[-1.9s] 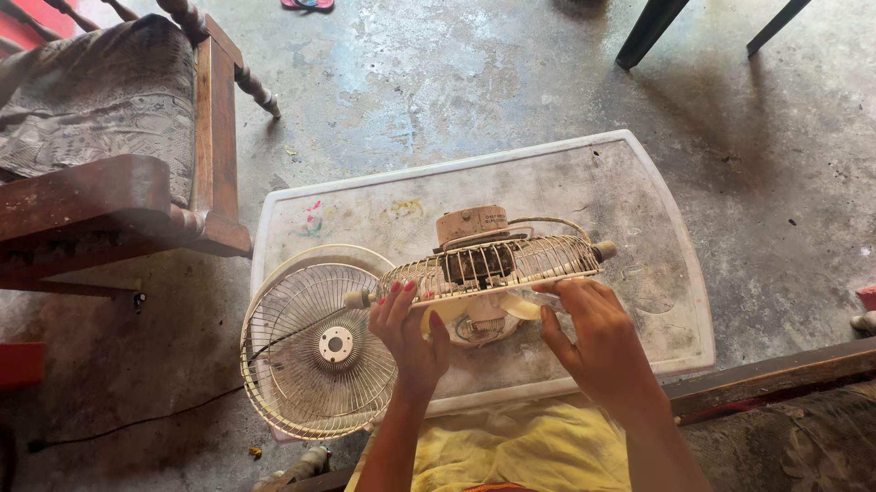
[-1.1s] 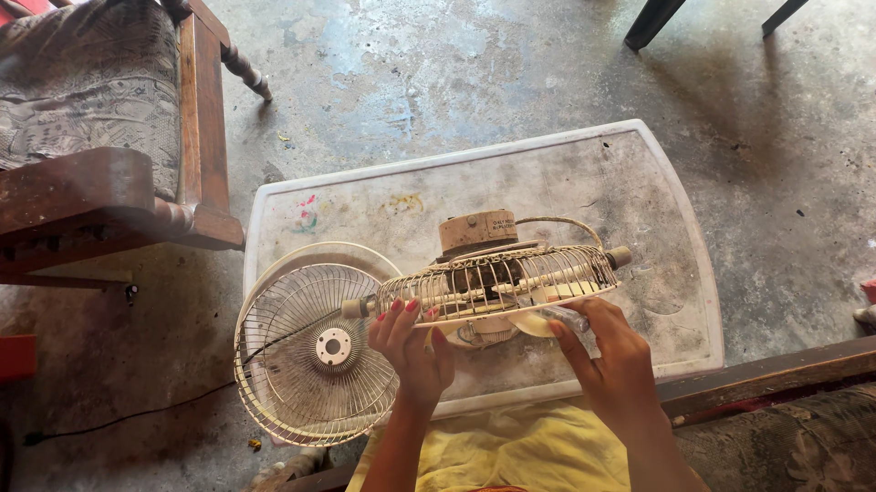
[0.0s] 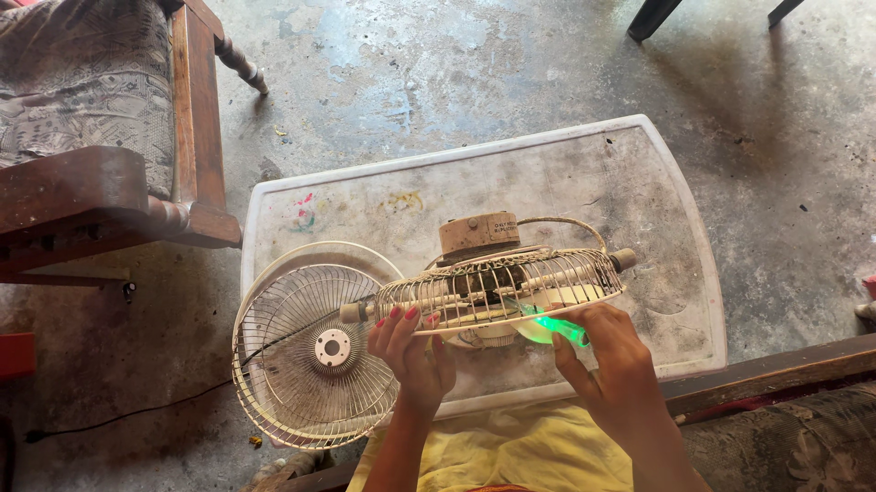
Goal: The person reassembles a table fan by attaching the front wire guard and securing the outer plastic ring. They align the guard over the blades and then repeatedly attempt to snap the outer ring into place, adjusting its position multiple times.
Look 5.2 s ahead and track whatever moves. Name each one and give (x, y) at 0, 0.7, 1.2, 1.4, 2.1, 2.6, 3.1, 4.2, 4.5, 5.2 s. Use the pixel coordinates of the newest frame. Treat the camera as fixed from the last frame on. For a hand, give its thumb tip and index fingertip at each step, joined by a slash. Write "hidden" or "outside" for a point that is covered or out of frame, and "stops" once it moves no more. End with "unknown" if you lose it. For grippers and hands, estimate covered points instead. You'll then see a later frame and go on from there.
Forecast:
table fan with beige blades: (489, 288) (489, 287) (488, 289) (488, 289) (486, 312) (492, 337) (486, 338) (481, 343) (479, 344) (479, 325)
tester screwdriver with green light: (553, 325) (552, 323) (549, 325) (551, 327) (552, 326) (532, 372) (552, 366) (547, 355) (545, 367) (578, 388)
left hand: (435, 335)/(427, 326) (434, 333)/(425, 323) (435, 332)/(426, 320) (434, 330)/(426, 317) (433, 334)/(425, 312) (431, 336)/(417, 306) (435, 335)/(425, 309) (428, 357)/(411, 342) (428, 352)/(409, 333) (427, 357)/(408, 333)
right hand: (554, 340)/(559, 319) (552, 338)/(557, 312) (551, 339)/(556, 317) (551, 345)/(555, 319) (548, 333)/(556, 309) (535, 387)/(540, 363) (558, 382)/(563, 358) (573, 339)/(578, 311) (569, 374)/(566, 351) (582, 404)/(593, 376)

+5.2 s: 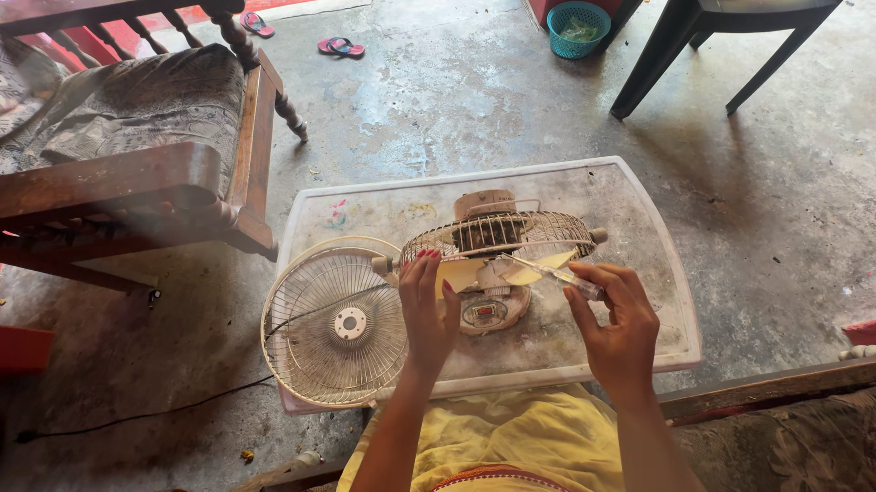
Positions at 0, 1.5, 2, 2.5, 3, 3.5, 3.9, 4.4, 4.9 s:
tester screwdriver with green light: (564, 277) (547, 259) (540, 257) (537, 257) (539, 259) (537, 258) (533, 261) (542, 261) (546, 266)
right hand: (567, 291)/(574, 265) (542, 267)/(552, 252) (541, 268)/(543, 252) (538, 265)/(540, 251) (538, 265)/(549, 253) (534, 264)/(547, 253) (532, 267)/(542, 252) (540, 269)/(548, 254) (553, 276)/(558, 259)

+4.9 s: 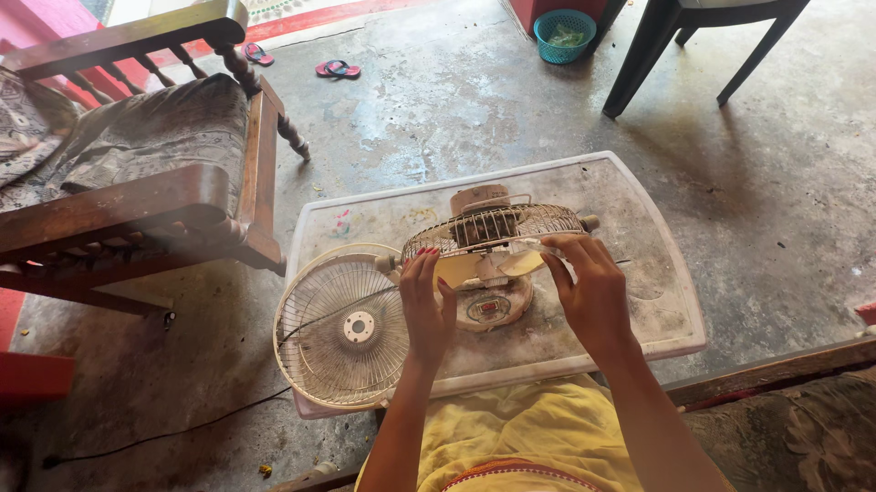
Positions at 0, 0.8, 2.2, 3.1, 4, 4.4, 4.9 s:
tester screwdriver with green light: (537, 246) (513, 269) hidden (575, 278) (579, 269) (584, 272) (587, 266)
left hand: (443, 281)/(433, 253) (441, 269)/(429, 238) (440, 264)/(429, 237) (441, 267)/(430, 240) (440, 219)/(424, 185) (441, 214)/(422, 175) (422, 237)/(403, 211)
right hand: (543, 255)/(547, 239) (514, 282)/(518, 262) (515, 273)/(501, 247) (567, 270)/(567, 241) (564, 266)/(571, 256) (567, 264)/(572, 254) (573, 263)/(578, 254)

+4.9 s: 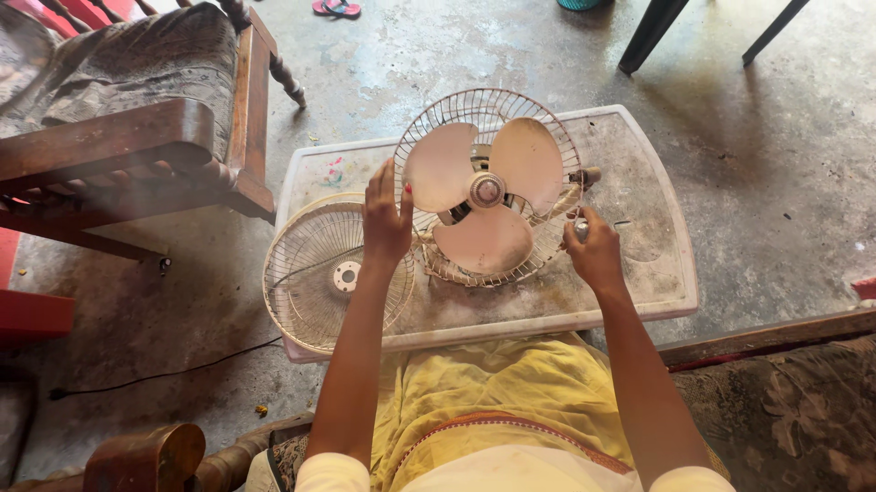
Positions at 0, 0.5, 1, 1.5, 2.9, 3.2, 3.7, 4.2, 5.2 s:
round wire front guard: (348, 276) (348, 276) (348, 276) (348, 276) (347, 276) (347, 278) (347, 284) (314, 304) (388, 233)
tester screwdriver with green light: (580, 227) (585, 230) (605, 236) (592, 249) hidden hidden hidden hidden hidden
left hand: (407, 188)/(389, 161) (410, 224)/(394, 197) (412, 258)/(391, 229) (417, 266)/(392, 242) (310, 349)/(274, 343) (320, 347)/(297, 342) (317, 348)/(315, 340) (271, 372)/(273, 365) (312, 277)/(303, 251)
right hand: (566, 223)/(572, 214) (568, 226)/(575, 218) (588, 222)/(591, 223) (604, 231)/(601, 228) (382, 341)/(370, 325) (393, 337)/(382, 334) (385, 343)/(373, 341) (352, 370)/(343, 365) (520, 214)/(519, 188)

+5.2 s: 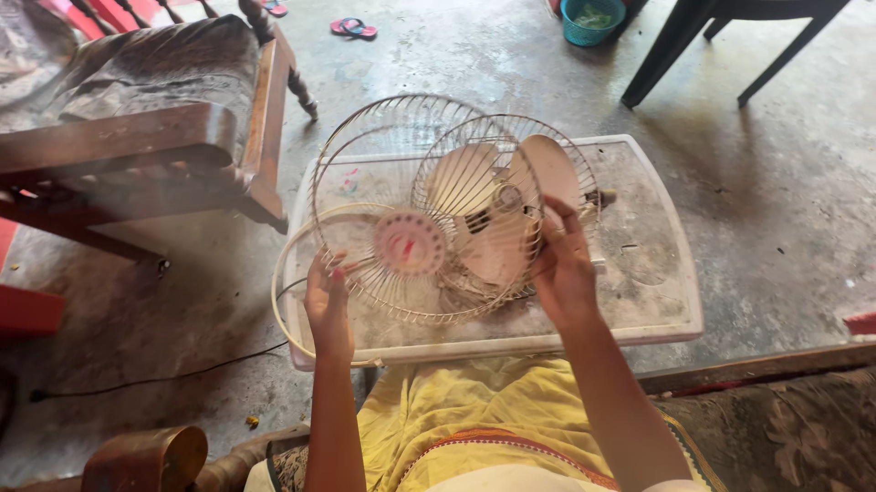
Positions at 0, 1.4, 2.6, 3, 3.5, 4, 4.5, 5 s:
round wire front guard: (411, 238) (516, 191) stops
left hand: (340, 274)/(330, 250) (443, 227)/(416, 222) (446, 227)/(413, 221) (444, 225)/(412, 221) (441, 229)/(412, 221) (397, 247)/(389, 236) (319, 321)/(318, 319) (315, 353)/(284, 357)
right hand: (549, 221)/(547, 198) (600, 200)/(603, 185) (599, 198)/(602, 186) (599, 198)/(602, 187) (600, 197)/(604, 185) (623, 204)/(628, 186) (461, 300)/(445, 297) (419, 309)/(419, 286)

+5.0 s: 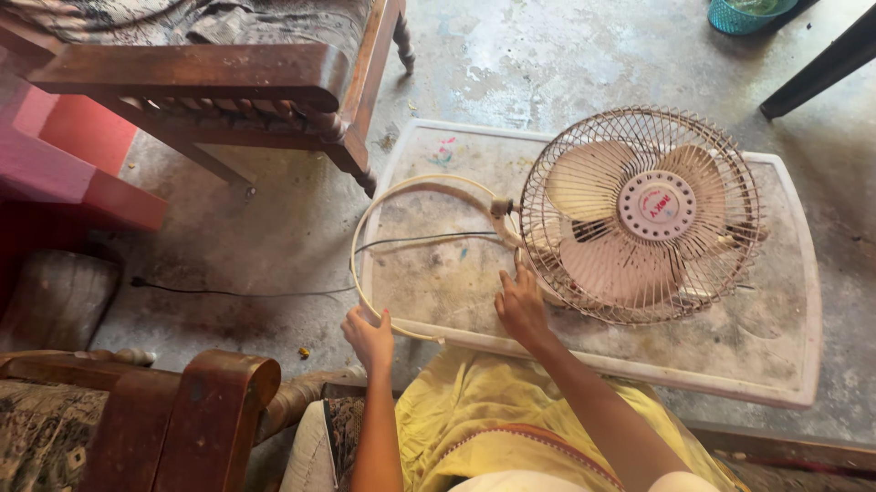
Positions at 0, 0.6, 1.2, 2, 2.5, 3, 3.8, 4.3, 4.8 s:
cream plastic ring: (435, 257) (426, 243) (336, 223) (584, 107) (666, 114) (632, 157) (637, 154) stops
left hand: (386, 311)/(358, 307) (361, 303)/(360, 297) (267, 327)/(258, 307) (395, 244)/(388, 218) (511, 177)/(489, 194) (535, 204)/(508, 205) (564, 224)/(512, 214) (574, 223)/(518, 218) (580, 222)/(525, 222)
right hand: (498, 294)/(502, 270) (506, 286)/(515, 261) (479, 290)/(482, 253) (765, 277)/(839, 243) (818, 213)/(827, 217) (767, 206)/(772, 213) (753, 198)/(773, 203) (751, 197)/(768, 204) (748, 196)/(763, 203)

